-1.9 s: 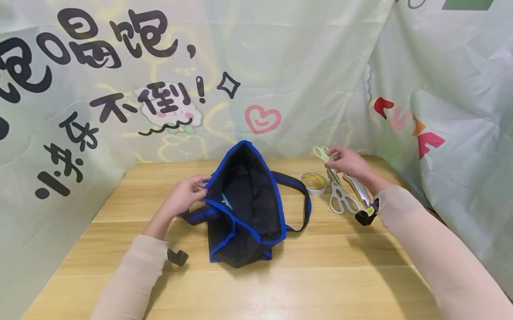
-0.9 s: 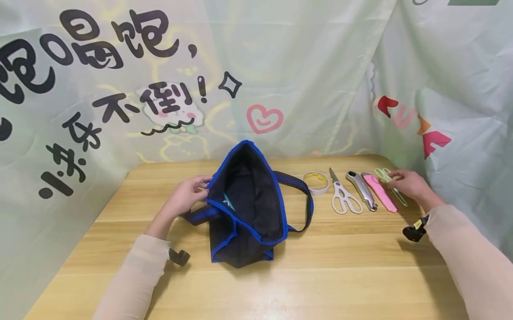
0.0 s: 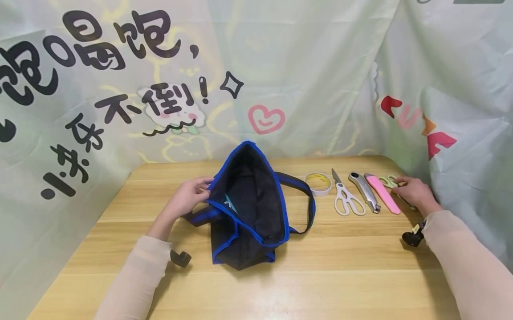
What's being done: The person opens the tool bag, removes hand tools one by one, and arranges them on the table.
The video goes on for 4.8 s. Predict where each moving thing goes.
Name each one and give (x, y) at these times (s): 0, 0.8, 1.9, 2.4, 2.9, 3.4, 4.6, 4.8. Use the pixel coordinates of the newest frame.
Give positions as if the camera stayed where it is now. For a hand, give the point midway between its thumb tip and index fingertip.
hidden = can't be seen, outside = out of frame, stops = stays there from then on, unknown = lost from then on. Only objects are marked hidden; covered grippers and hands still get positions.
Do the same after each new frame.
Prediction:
left hand: (214, 187) (213, 184) (207, 179) (206, 179) (207, 179) stops
right hand: (402, 187) (378, 169) (264, 152) (235, 166) (229, 183) (227, 199) (234, 196) (235, 198)

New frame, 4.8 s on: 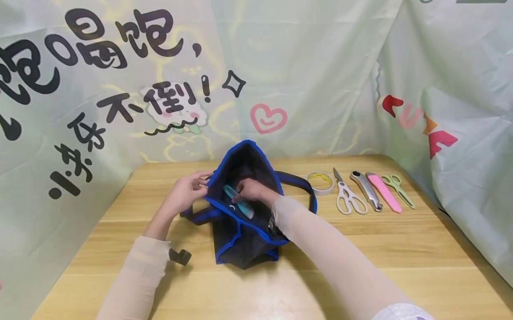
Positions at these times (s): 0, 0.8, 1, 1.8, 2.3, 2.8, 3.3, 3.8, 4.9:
teal utility knife with grey tip: (239, 202) (241, 196) (241, 196) (241, 198) (241, 197) (241, 194) (247, 182) (266, 168) (327, 191)
right hand: (238, 197) (241, 194) (240, 193) (236, 196) (236, 196) (237, 191) (242, 177) (261, 160) (326, 180)

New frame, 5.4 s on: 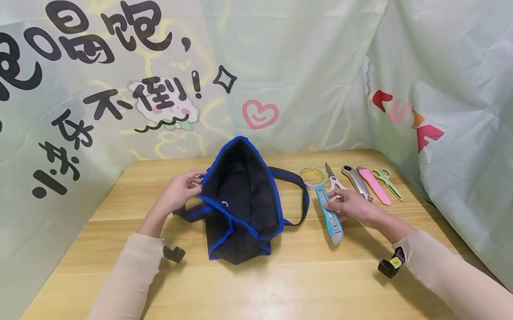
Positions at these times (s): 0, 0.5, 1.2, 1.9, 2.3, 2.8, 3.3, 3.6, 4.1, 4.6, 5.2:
teal utility knife with grey tip: (329, 214) (329, 231) (326, 236) stops
light blue scissors: (224, 204) (224, 204) (224, 204) (224, 204) (224, 204) (224, 204) (224, 204) (224, 204) (224, 204) (214, 210) (222, 206)
right hand: (329, 203) (329, 220) (329, 225) (329, 218) (314, 198) (272, 184) (243, 169) (230, 171) (216, 197) (217, 210) (228, 206)

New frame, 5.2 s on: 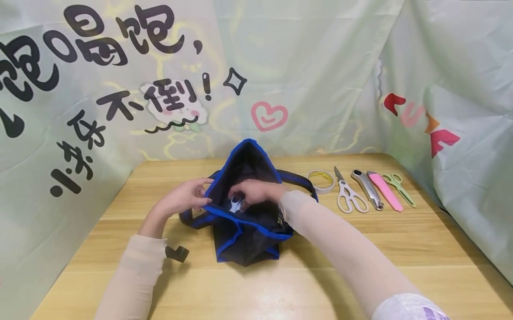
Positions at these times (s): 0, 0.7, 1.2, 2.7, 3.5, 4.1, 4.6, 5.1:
light blue scissors: (236, 204) (237, 206) (236, 198) (318, 173) (358, 204) (369, 234) (365, 237) (364, 238)
left hand: (216, 192) (216, 192) (215, 192) (206, 188) (209, 191) stops
right hand: (237, 207) (243, 206) (246, 196) (322, 178) (361, 203) (370, 228) (367, 234) (367, 235)

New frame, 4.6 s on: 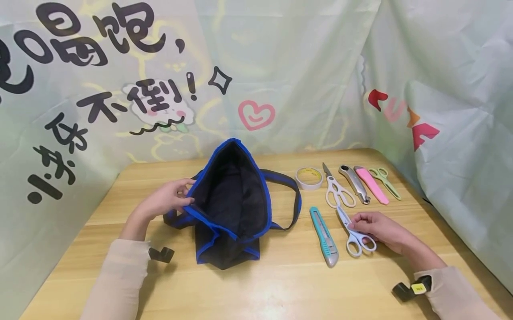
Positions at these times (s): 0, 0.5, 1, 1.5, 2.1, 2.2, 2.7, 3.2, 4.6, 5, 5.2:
right hand: (356, 229) (356, 230) (353, 229) (353, 231) (345, 213) (339, 208) (296, 193) (254, 187) (226, 228) (218, 226) (220, 221)

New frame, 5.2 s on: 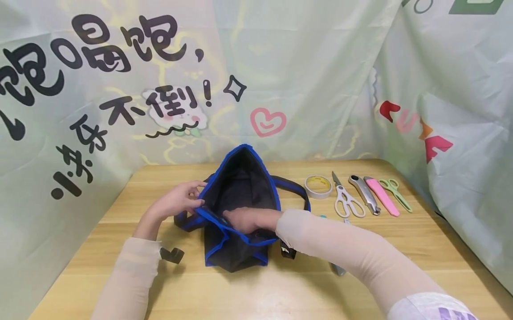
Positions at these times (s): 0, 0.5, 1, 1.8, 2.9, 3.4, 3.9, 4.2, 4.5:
teal utility knife: hidden (235, 205) (239, 215) (237, 209) (280, 179) (319, 189) (358, 213) (375, 227) (384, 234)
right hand: (229, 224) (238, 212) (243, 216) (240, 210) (282, 176) (321, 186) (362, 210) (378, 222) (387, 228)

